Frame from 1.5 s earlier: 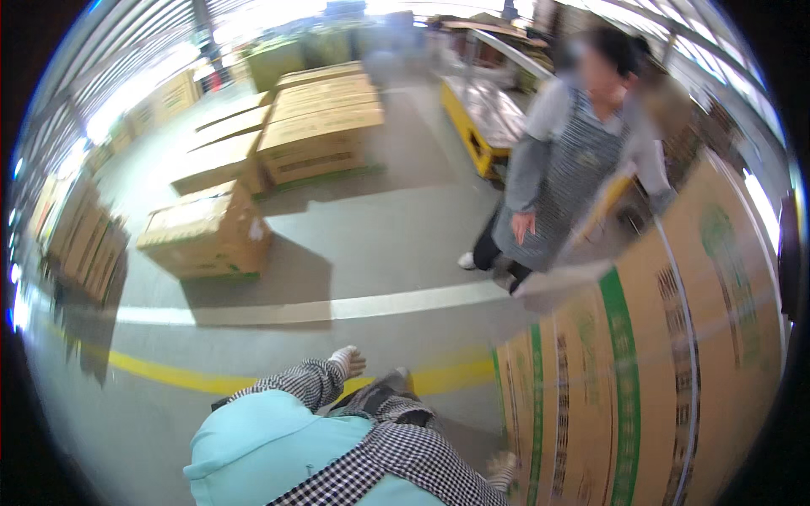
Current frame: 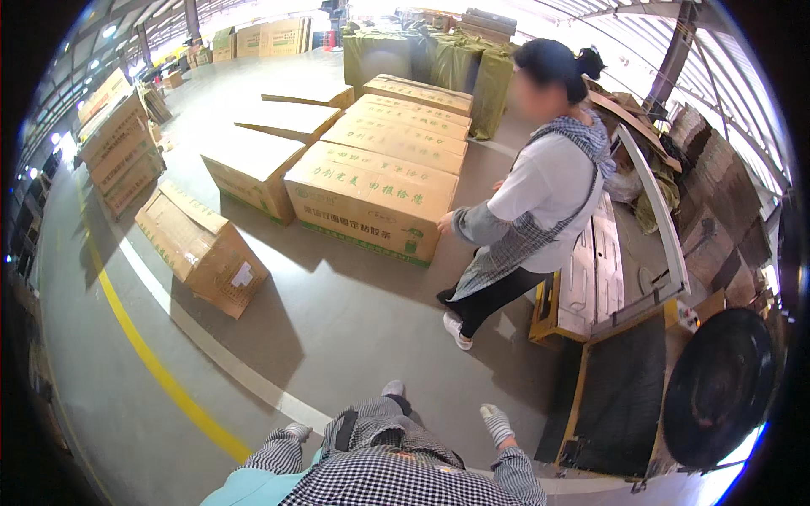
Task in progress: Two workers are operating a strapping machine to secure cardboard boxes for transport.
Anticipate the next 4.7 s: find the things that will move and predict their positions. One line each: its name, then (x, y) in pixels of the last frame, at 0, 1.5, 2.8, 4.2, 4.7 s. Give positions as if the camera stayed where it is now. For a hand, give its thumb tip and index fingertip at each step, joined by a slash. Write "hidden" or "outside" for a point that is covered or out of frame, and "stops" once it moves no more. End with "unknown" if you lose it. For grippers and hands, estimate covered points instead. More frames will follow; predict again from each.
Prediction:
long cardboard box with green print: (370, 202) (370, 202) (470, 210) (495, 136) (548, 120)
left hand: (311, 428)/(310, 435) (410, 300)/(404, 308) (403, 243)/(403, 252) (406, 158)/(408, 172) (519, 158)/(519, 173)
right hand: (483, 406)/(483, 403) (511, 305)/(512, 310) (495, 282)/(497, 291) (541, 233)/(534, 244) (580, 193)/(591, 188)

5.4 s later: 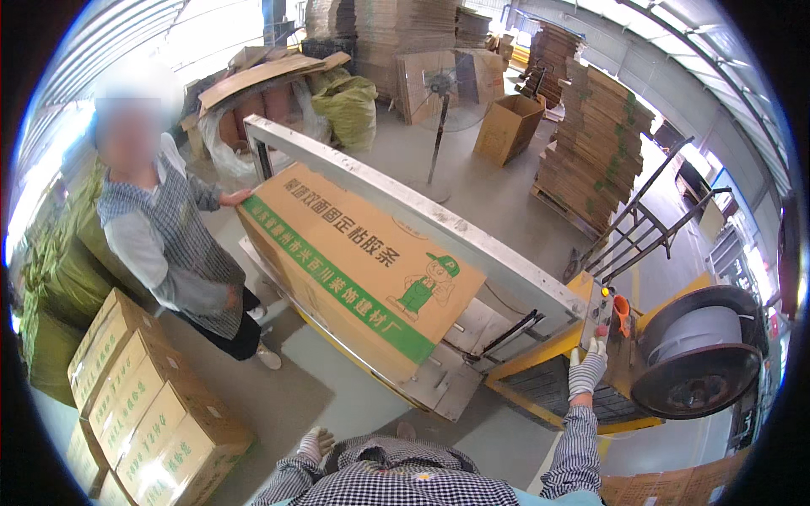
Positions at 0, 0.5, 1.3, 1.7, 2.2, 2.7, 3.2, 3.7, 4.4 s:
long cardboard box with green print: (361, 266) (361, 266) (360, 256) (366, 251) (383, 256) (374, 247) (355, 244) (358, 277) (346, 301)
left hand: (320, 425)/(328, 428) (448, 431)/(459, 421) (367, 331)/(364, 329) (327, 218)/(332, 208) (321, 213)/(325, 200) (318, 218)/(314, 204) (305, 244)/(288, 246) (322, 301)/(308, 306) (276, 363)/(269, 357)
right hand: (578, 353)/(596, 341) (577, 346)/(597, 332) (575, 334)/(594, 329) (451, 375)/(463, 375) (417, 372)/(404, 387) (422, 369)/(405, 387) (473, 322)/(465, 325) (560, 315)/(568, 304) (584, 341)/(600, 335)

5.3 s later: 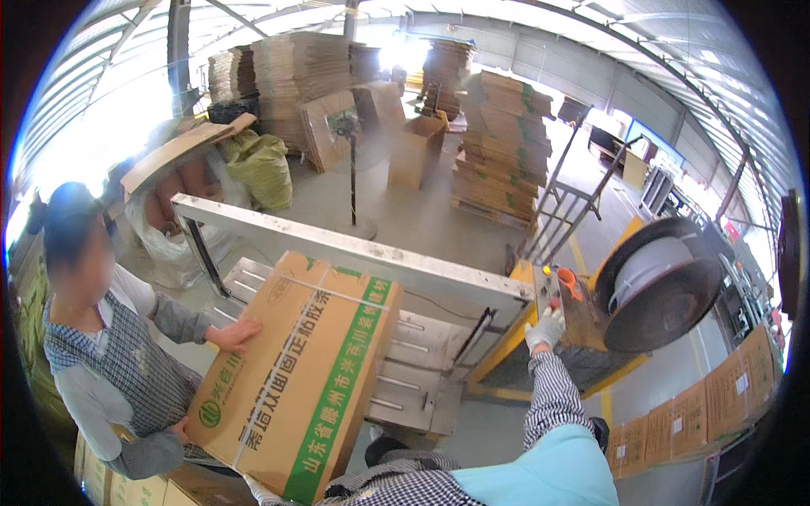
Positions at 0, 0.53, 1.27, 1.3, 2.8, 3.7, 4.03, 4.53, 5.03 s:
long cardboard box with green print: (301, 373) (288, 372) (290, 369) (292, 366) (313, 319) (323, 293) (334, 281) (335, 283) (326, 295)
left hand: (243, 474)/(247, 469) (238, 483)/(247, 475) (239, 492)/(250, 481) (237, 489)/(250, 479) (288, 486)/(298, 483) (360, 328)/(360, 315) (352, 319)/(351, 309) (358, 322)/(345, 320) (362, 328)/(350, 327)
right hand: (532, 324)/(555, 308) (523, 319)/(542, 305) (531, 325)/(548, 311) (532, 326)/(549, 312) (529, 320)/(542, 306) (514, 340)/(539, 326) (514, 335)/(538, 324) (480, 421)/(490, 416) outside

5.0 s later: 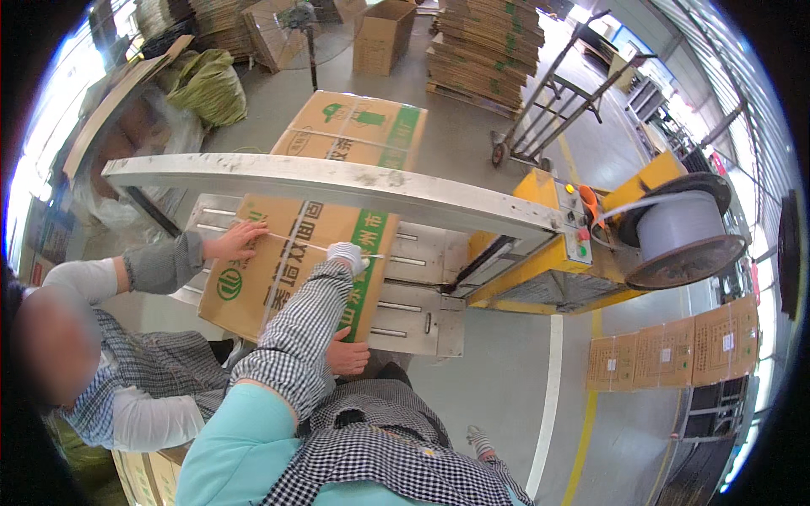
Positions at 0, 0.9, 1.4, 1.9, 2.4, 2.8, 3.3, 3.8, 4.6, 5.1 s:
long cardboard box with green print: (316, 221) (256, 319) (272, 348) (303, 389) (417, 451) (547, 391) (587, 407) (564, 402) hidden hidden
left hand: (367, 262)/(352, 260) (256, 432)/(250, 433) (330, 447)/(342, 434) unknown
right hand: (461, 430)/(462, 429) (457, 335)/(459, 342) (371, 296)/(361, 305) (420, 359)/(405, 357) (512, 417)/(491, 417) (633, 416)/(622, 415) (557, 452)/(552, 452) (529, 416)/(526, 416) (486, 308)/(486, 307) (445, 346)/(448, 346)

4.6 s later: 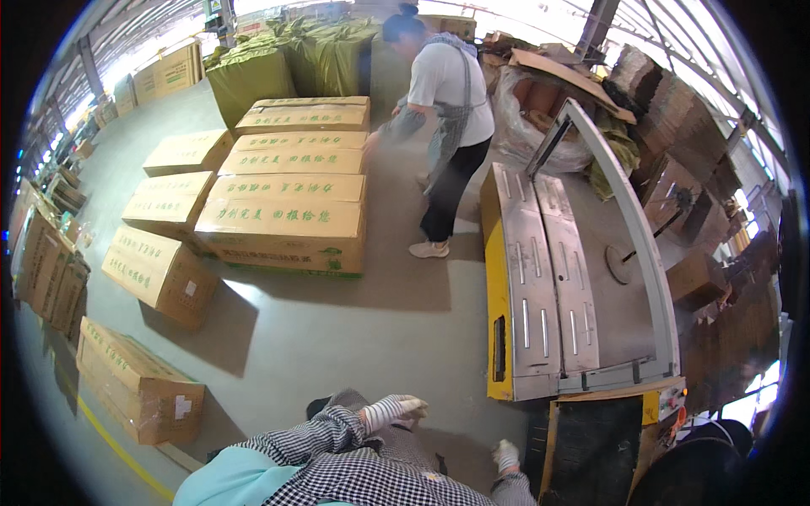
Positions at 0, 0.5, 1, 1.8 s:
left hand: (420, 401)/(426, 407) (382, 366)/(387, 371) (420, 379)/(418, 386) (419, 381)/(419, 387)
right hand: (493, 443)/(493, 445) (453, 408)/(450, 412) (489, 420)/(483, 423) (482, 424)/(477, 427)

